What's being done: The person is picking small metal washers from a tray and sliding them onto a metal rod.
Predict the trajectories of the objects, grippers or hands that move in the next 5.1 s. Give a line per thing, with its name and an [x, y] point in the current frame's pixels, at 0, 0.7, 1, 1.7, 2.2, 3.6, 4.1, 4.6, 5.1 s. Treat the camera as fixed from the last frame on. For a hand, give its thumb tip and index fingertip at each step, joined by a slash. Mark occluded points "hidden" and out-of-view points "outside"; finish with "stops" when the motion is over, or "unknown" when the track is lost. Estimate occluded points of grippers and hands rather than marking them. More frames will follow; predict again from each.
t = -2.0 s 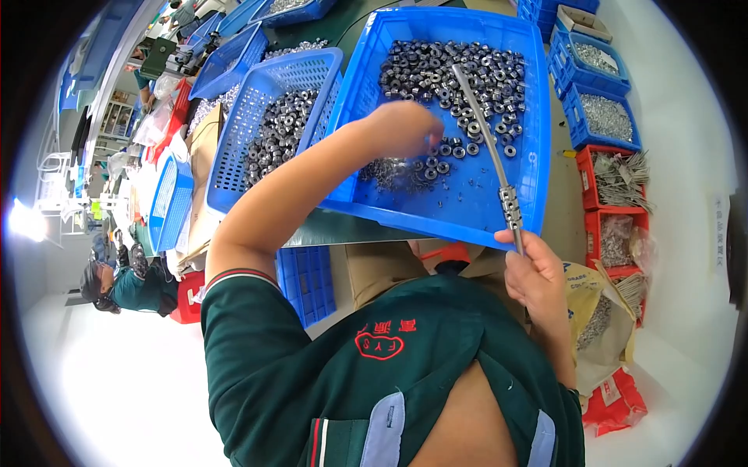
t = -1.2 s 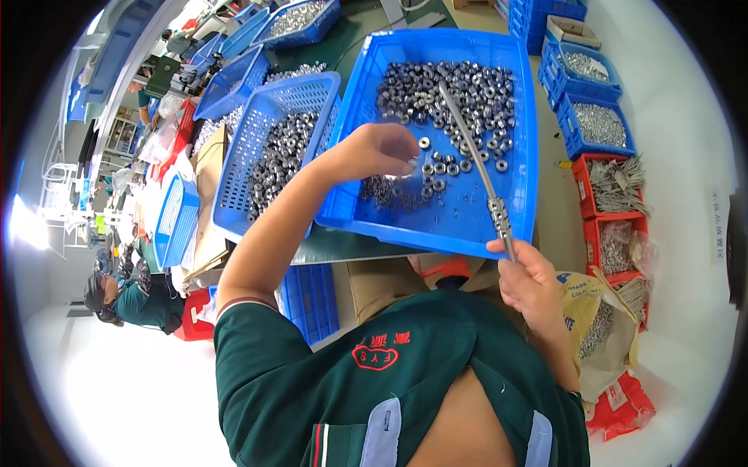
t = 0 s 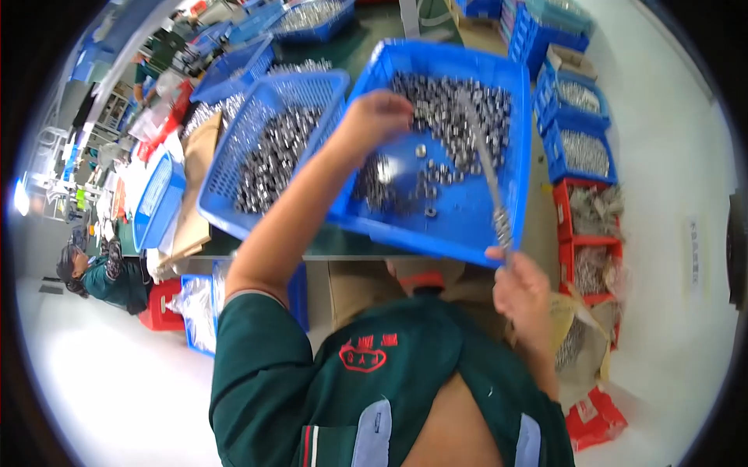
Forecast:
metal rod with stacked washers: [494, 190] [509, 201] [501, 205] [512, 187] [467, 104] [459, 149] [484, 209] [471, 230] [466, 195]
small metal washer: [431, 212] [446, 190] [453, 180] [446, 138] [444, 170] [408, 149] [400, 141] [407, 141] [471, 211]
left hand: [409, 118]/[409, 111] [421, 227]/[424, 219] [447, 181]/[454, 177] [433, 139]/[439, 128] [438, 174]/[441, 152] [408, 153]/[405, 134] [398, 146]/[397, 124] [400, 141]/[411, 128] [462, 213]/[478, 164]
right hand: [500, 272]/[491, 253] [513, 277]/[500, 260] [508, 283]/[496, 265] [504, 275]/[501, 253] [451, 189]/[456, 187] [470, 239]/[469, 244] [502, 294]/[497, 293] [501, 302]/[494, 305] [487, 265]/[476, 274]

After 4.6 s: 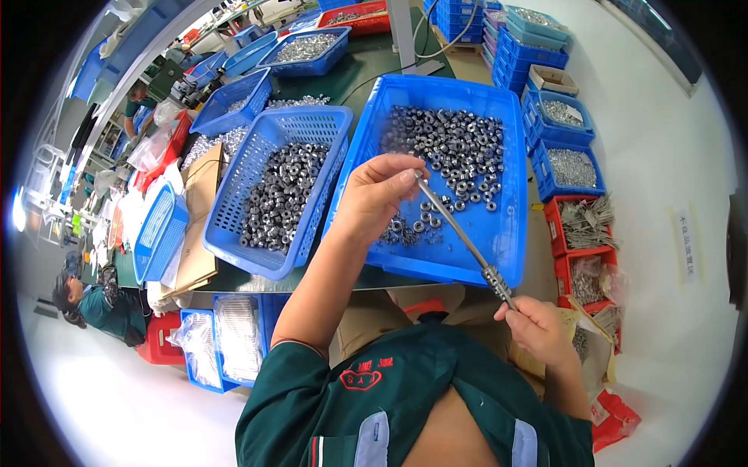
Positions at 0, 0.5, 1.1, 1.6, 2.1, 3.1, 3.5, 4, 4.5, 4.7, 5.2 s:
metal rod with stacked washers: [476, 253] [470, 222] [494, 226] [498, 232] [490, 248] [515, 240] [491, 263] [474, 263] [459, 255] [458, 235] [476, 227]
small metal washer: [416, 175] [477, 236] [499, 240] [503, 245] [499, 264] [522, 256] [501, 279] [485, 280] [466, 266] [463, 244] hidden
small metal washer: hidden hidden hidden [423, 198] [433, 188] [426, 170] [417, 177] [412, 179] [414, 189] [450, 218] [480, 236]
left hand: [409, 175]/[418, 162] [469, 238]/[479, 192] [421, 223]/[415, 216] [425, 205]/[427, 192] [431, 199]/[434, 181] [419, 181]/[419, 141] [416, 190]/[413, 158] [402, 182]/[416, 169] [406, 189]/[418, 177] [443, 219]/[454, 204] [396, 190]/[399, 180]
right hand: [510, 316]/[503, 320] [494, 284]/[484, 294] [510, 298]/[502, 303] [510, 304]/[505, 307] [513, 321]/[508, 320] [527, 307]/[522, 306] [516, 328]/[508, 326] [504, 330]/[495, 334] [487, 322]/[479, 328] [483, 302]/[473, 310] [496, 303]/[487, 309]

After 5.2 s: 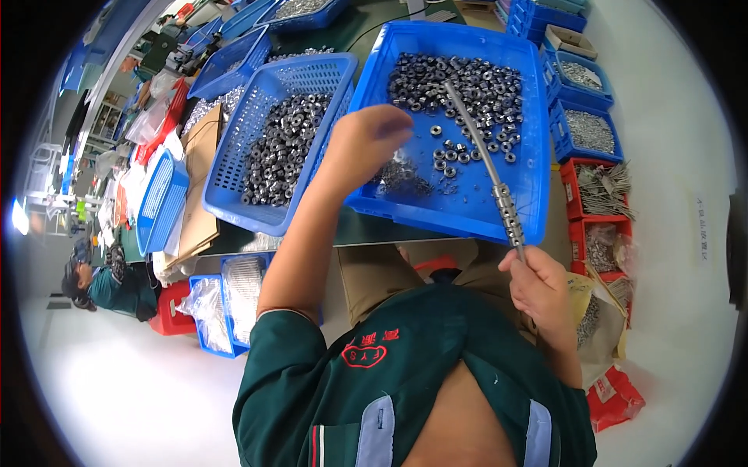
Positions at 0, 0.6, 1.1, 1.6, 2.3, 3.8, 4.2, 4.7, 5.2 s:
metal rod with stacked washers: [494, 177] [502, 182] [495, 196] [487, 202] [479, 190] [514, 186] [509, 184] [494, 189] [488, 188]
small metal washer: [499, 188] [507, 192] [500, 205] [493, 211] [482, 197] hidden hidden hidden hidden
small metal washer: hidden hidden [410, 121] [419, 111] [458, 148] [514, 187] [510, 188] [495, 192] [489, 190]
left hand: [405, 136]/[409, 125] [398, 170]/[403, 169] [397, 117]/[416, 110] [408, 105]/[428, 106] [457, 149]/[470, 145] [429, 154]/[428, 146] [430, 149]/[425, 145] [434, 90]/[448, 91] [440, 96]/[449, 97]
right hand: [515, 262]/[505, 269] [521, 266]/[513, 269] [516, 278]/[509, 280] [516, 279]/[507, 283] [507, 269]/[496, 279] [526, 270]/[520, 275] [522, 270]/[516, 274] [514, 271]/[507, 276] [512, 266]/[504, 275]

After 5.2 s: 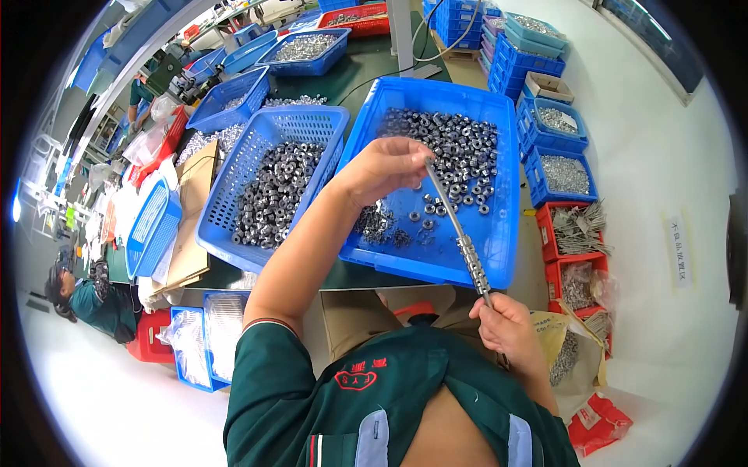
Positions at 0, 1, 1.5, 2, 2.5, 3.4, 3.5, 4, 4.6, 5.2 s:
metal rod with stacked washers: [463, 238] [477, 227] [464, 231] [463, 224] [466, 221] [484, 228] [483, 232] [480, 231] [489, 237] [472, 235]
small metal washer: [428, 162] [476, 224] [463, 228] [461, 221] [464, 215] hidden hidden hidden hidden hidden
small metal washer: hidden hidden [429, 150] [434, 150] [457, 193] [479, 214] [479, 218] [476, 217] hidden hidden
left hand: [422, 156]/[430, 156] [415, 189]/[416, 178] [420, 139]/[424, 143] [426, 144]/[436, 144] [454, 189]/[463, 190] [409, 218]/[417, 209] [409, 216]/[415, 209] [398, 210]/[397, 202] [416, 209]/[417, 205] [449, 155]/[455, 164]
right hand: [485, 307]/[477, 316] [490, 302]/[484, 308] [481, 309]/[477, 313] [479, 304]/[473, 309] [480, 299]/[475, 306] [493, 306]/[487, 309] [492, 308]/[486, 311] [491, 307]/[487, 311] [496, 302]/[492, 309] [489, 302]/[485, 310]

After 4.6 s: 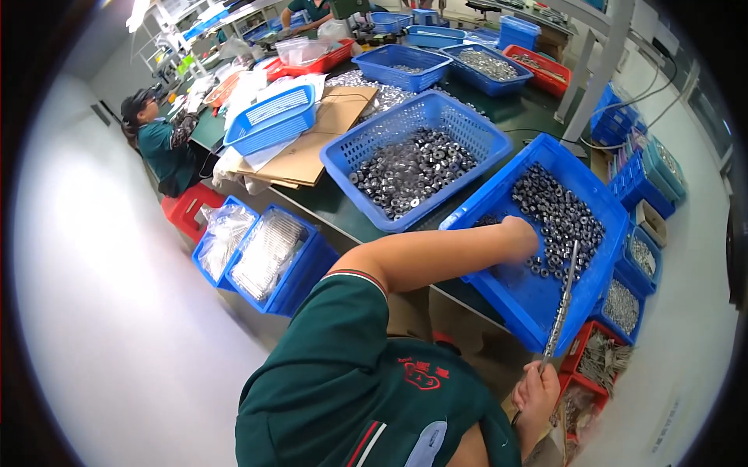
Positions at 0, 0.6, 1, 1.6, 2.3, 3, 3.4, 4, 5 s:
metal rod with stacked washers: [562, 313] [553, 303] [560, 295] [571, 287] [585, 262] [573, 266] [563, 276] [584, 303] [587, 297]
small metal washer: hidden [562, 237] [566, 229] [580, 222] [588, 215] [586, 244] [575, 256] [588, 287] [593, 277]
left hand: [514, 256]/[516, 254] [573, 231]/[571, 241] [572, 222]/[571, 231] [584, 215]/[578, 221] [590, 205]/[599, 216] [593, 237]/[586, 242] [583, 246]/[574, 253] [557, 268]/[562, 266] [554, 239]/[556, 233]
right hand: [535, 367]/[528, 371] [531, 363]/[524, 368] [538, 359]/[531, 364] [551, 348]/[545, 349] [571, 332]/[555, 343] [565, 316]/[552, 322] [557, 322]/[542, 325] [560, 351]/[549, 349] [558, 355]/[547, 350]

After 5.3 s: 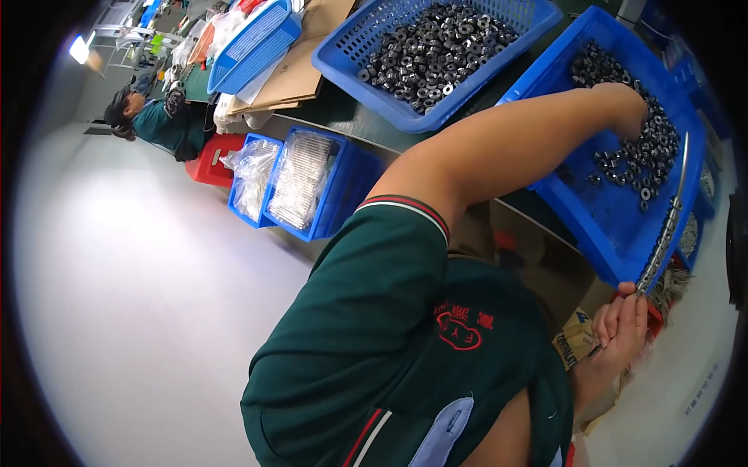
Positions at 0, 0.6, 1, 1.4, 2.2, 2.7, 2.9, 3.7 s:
metal rod with stacked washers: [671, 224] [663, 226] [669, 232] [671, 235] [670, 218] [662, 235] [656, 235] [645, 233]
small metal washer: hidden [675, 138] [689, 155] [697, 156] [688, 165] [674, 201] [667, 204] [656, 199]
left hand: [630, 135]/[633, 129] [681, 138]/[676, 136] [690, 157]/[687, 155] [700, 155]/[693, 153] [698, 157]/[696, 173] [646, 135]/[645, 131] [614, 146]/[616, 141] [620, 123]/[619, 116]
right hand: [634, 297]/[624, 286] [636, 297]/[625, 291] [638, 302]/[624, 296] [638, 309]/[622, 304] [633, 295]/[619, 290] [625, 299]/[611, 297] [621, 301]/[609, 298] [609, 303]/[599, 300]

